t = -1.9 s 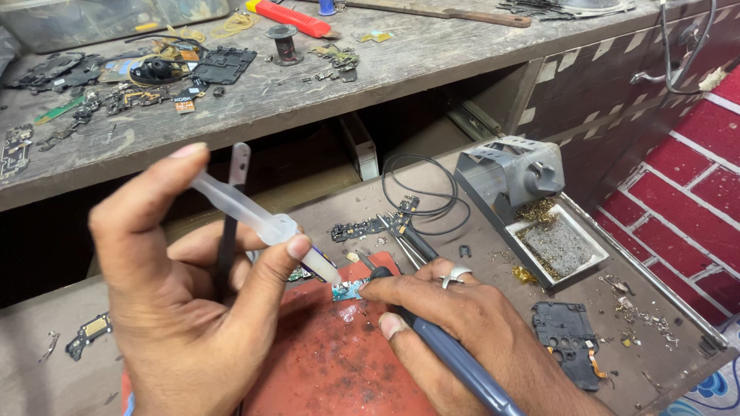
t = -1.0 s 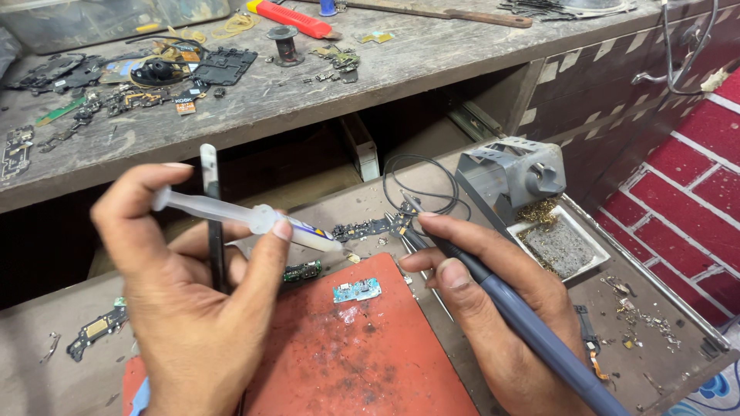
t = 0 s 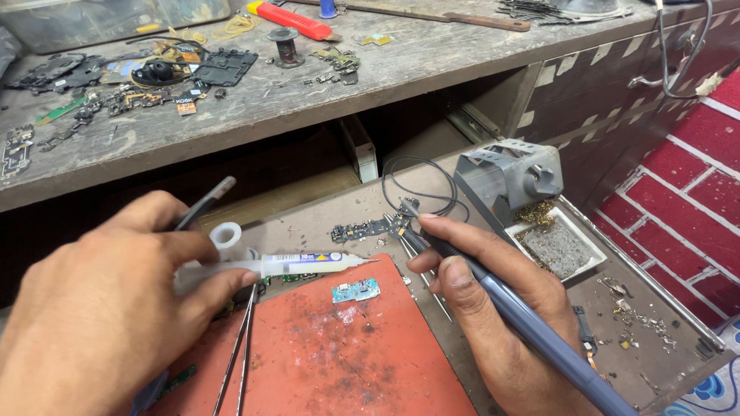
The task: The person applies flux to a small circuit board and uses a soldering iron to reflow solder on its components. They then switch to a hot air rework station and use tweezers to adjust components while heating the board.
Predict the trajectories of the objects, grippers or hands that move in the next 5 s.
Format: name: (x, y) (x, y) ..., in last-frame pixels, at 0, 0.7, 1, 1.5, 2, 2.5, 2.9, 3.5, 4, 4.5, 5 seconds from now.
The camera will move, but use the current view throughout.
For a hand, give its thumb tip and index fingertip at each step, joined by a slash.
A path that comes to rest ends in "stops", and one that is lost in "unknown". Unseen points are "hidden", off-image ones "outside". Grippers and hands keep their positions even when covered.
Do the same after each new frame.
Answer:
translucent flux syringe: (268, 266) (334, 252) stops
black tweezers: (199, 209) (325, 254) (323, 250) (319, 239) (277, 227) (297, 244) stops
blue-grey soldering iron: (520, 314) (528, 324) (532, 323) (529, 327) (530, 332) (530, 333) (521, 308) (520, 307) (521, 307) (517, 309) (513, 302)
left hand: (237, 276)/(208, 258) (329, 311)/(325, 295) (332, 302)/(328, 286) (336, 290)/(333, 268) (302, 246)/(295, 226) (320, 262)/(302, 256) (323, 261)/(305, 256) (323, 260)/(305, 253) stops
right hand: (444, 268)/(427, 226) (444, 277)/(426, 233) (441, 273)/(423, 231) (434, 280)/(417, 238) (426, 287)/(413, 247) (406, 318)/(404, 296) (400, 308)/(399, 292) (399, 310)/(392, 295) (400, 309)/(398, 293) (395, 311)/(396, 296) (392, 309)/(391, 295)

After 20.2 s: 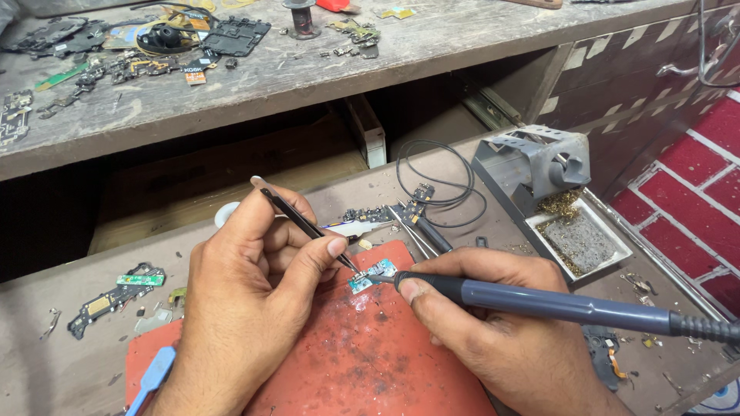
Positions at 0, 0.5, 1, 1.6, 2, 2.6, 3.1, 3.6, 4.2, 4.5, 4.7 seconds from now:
right hand: (415, 293)/(416, 282) (415, 291)/(415, 281) (414, 293)/(416, 282) (408, 296)/(408, 285) (405, 300)/(402, 289) (406, 296)/(403, 288) (414, 288)/(416, 283) (413, 291)/(415, 286) (408, 295)/(408, 287) (404, 296)/(404, 286) (413, 291)/(414, 284)

